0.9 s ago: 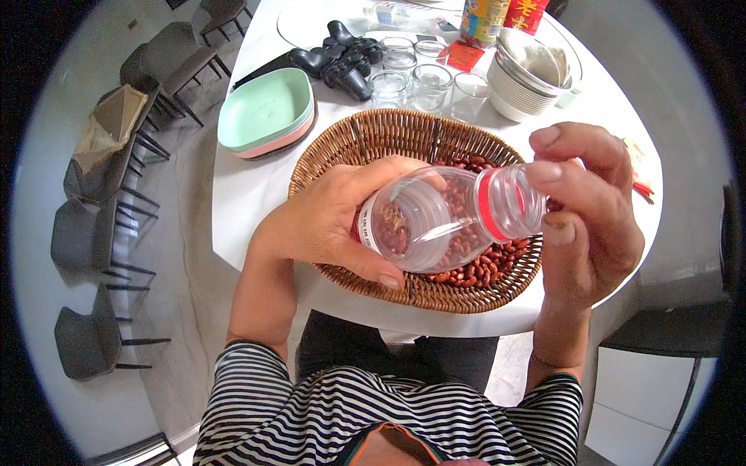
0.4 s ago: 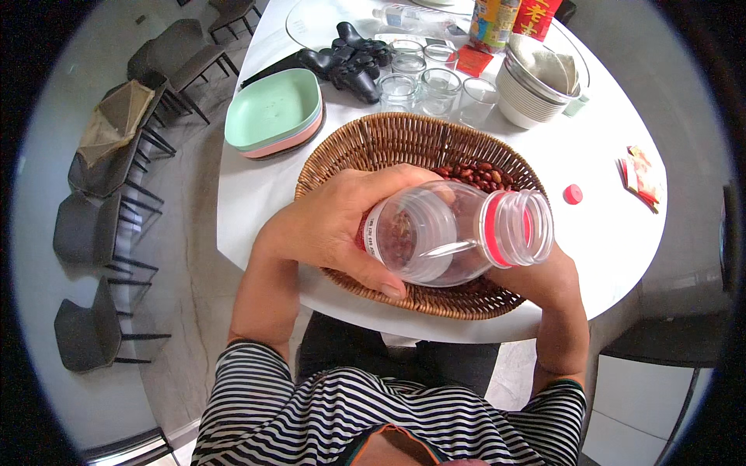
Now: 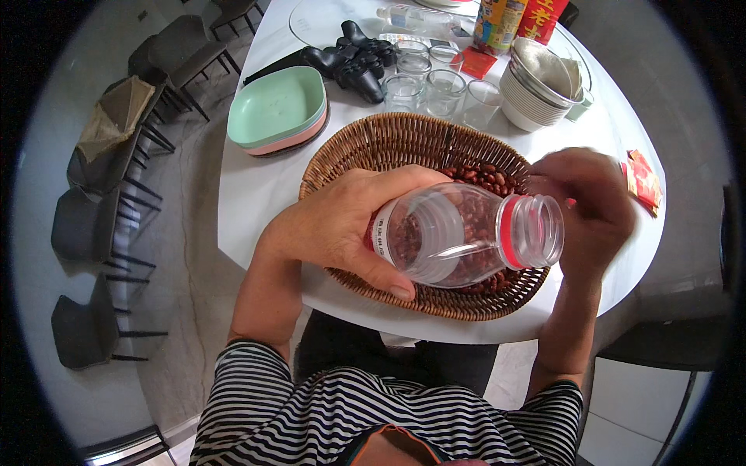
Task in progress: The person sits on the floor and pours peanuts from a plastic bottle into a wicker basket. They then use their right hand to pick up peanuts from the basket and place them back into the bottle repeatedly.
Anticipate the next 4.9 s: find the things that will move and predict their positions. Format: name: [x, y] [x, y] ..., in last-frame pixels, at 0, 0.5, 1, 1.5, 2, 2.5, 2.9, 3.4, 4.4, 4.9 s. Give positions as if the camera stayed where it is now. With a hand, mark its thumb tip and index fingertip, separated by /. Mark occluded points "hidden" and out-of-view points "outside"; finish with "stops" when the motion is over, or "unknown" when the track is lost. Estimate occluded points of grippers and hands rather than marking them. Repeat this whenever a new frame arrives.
clear plastic bottle with red label: [448, 234] [450, 248] [448, 243] [457, 241] [453, 242] [443, 232] [444, 230] [449, 232] [443, 228] [419, 174]
left hand: [402, 315]/[452, 182] [406, 313]/[456, 201] [403, 316]/[455, 193] [412, 316]/[462, 193] [406, 316]/[456, 193] [404, 298]/[450, 183] [411, 298]/[454, 190] [410, 307]/[454, 186] [412, 293]/[450, 189] [411, 245]/[427, 141]
right hand: [533, 179]/[546, 169] [536, 284]/[571, 251] [471, 270]/[477, 247] [614, 246]/[612, 189] [613, 212]/[576, 160] [571, 179]/[579, 168] [568, 182]/[574, 170] [482, 233]/[485, 218] [556, 141]/[556, 132] [567, 203]/[568, 192]

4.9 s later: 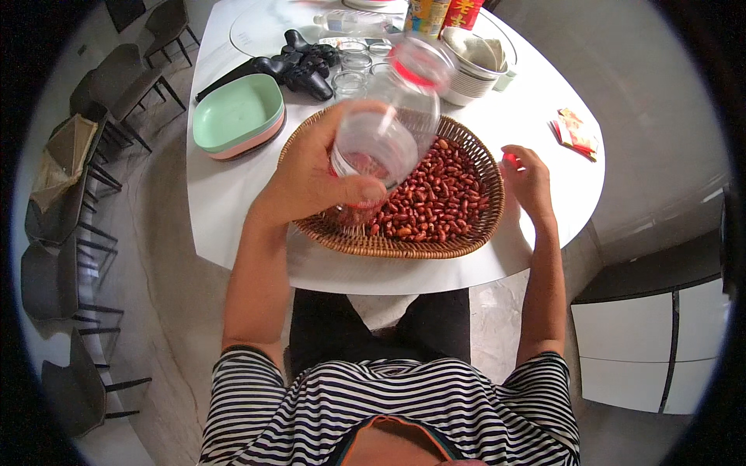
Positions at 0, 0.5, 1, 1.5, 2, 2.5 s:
clear plastic bottle with red label: [382, 140] [314, 128] [247, 74] [72, 163] [39, 187] [26, 214]
oval wicker basket: [392, 181] [397, 182] [391, 189] [373, 159] [229, 174] [139, 178]
left hand: [387, 193]/[383, 116] [349, 202]/[318, 95] [274, 107]/[283, 57] [64, 176]/[79, 151] [27, 189]/[48, 177] unknown
right hand: [507, 160]/[506, 151] [502, 171]/[486, 198] [481, 203]/[467, 205] [459, 231]/[461, 235] [305, 210]/[305, 211] [173, 197]/[182, 196]

